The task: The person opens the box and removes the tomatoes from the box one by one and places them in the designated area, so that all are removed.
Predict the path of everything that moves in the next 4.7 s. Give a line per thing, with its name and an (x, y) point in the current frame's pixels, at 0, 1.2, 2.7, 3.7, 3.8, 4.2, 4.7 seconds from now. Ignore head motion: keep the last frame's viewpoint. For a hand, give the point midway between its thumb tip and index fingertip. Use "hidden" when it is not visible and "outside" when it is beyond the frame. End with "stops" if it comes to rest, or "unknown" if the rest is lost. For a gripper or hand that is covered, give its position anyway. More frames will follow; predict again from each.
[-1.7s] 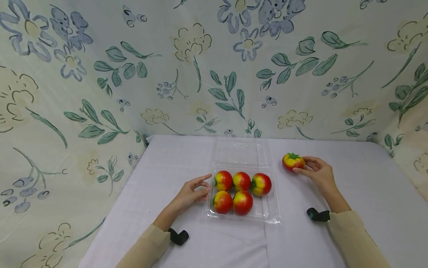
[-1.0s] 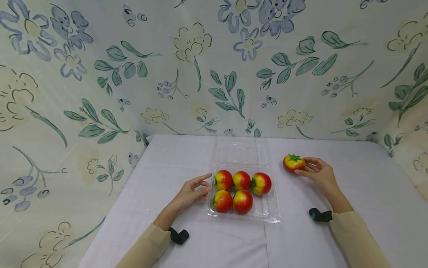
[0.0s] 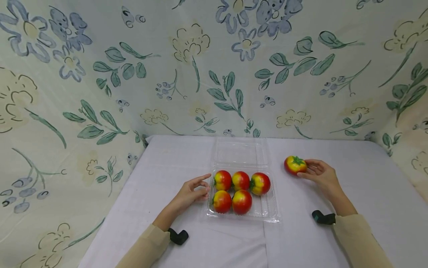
right hand: (306, 167) (313, 164) (284, 180) (262, 193) (260, 194) (252, 198) (245, 201)

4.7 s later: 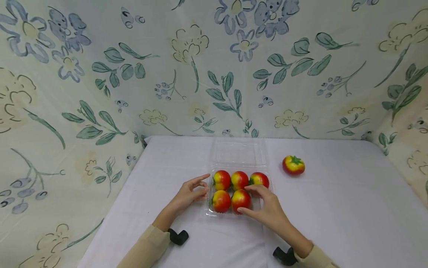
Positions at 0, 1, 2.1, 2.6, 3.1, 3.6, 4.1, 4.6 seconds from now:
red and yellow tomato: (241, 201) (241, 200) (243, 200) (244, 199) (245, 198) (246, 196) (249, 193) (255, 191)
right hand: (244, 200) (241, 201) (243, 201) (245, 199) (247, 197) (251, 195) (255, 193) (263, 191)

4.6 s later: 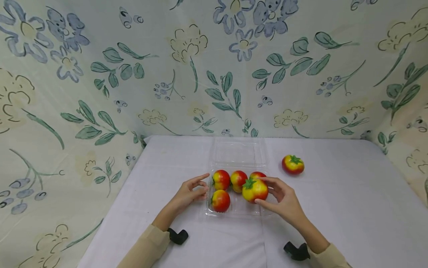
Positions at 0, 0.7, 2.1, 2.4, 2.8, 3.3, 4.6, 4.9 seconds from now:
red and yellow tomato: (255, 191) (262, 188) (285, 183) (290, 182) (295, 181) (302, 180) (317, 176) (320, 175)
right hand: (262, 190) (270, 188) (294, 183) (299, 181) (305, 181) (312, 181) (328, 176) (330, 174)

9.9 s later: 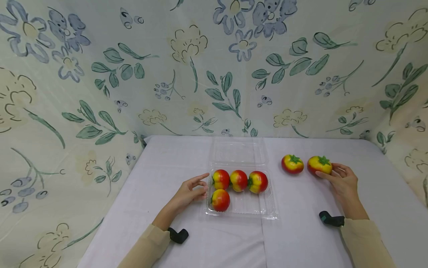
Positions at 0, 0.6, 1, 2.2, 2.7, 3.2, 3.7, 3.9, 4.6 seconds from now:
right hand: (329, 165) (331, 166) (335, 167) (336, 167) (324, 168) (313, 171) (301, 174) (296, 176) (278, 181)

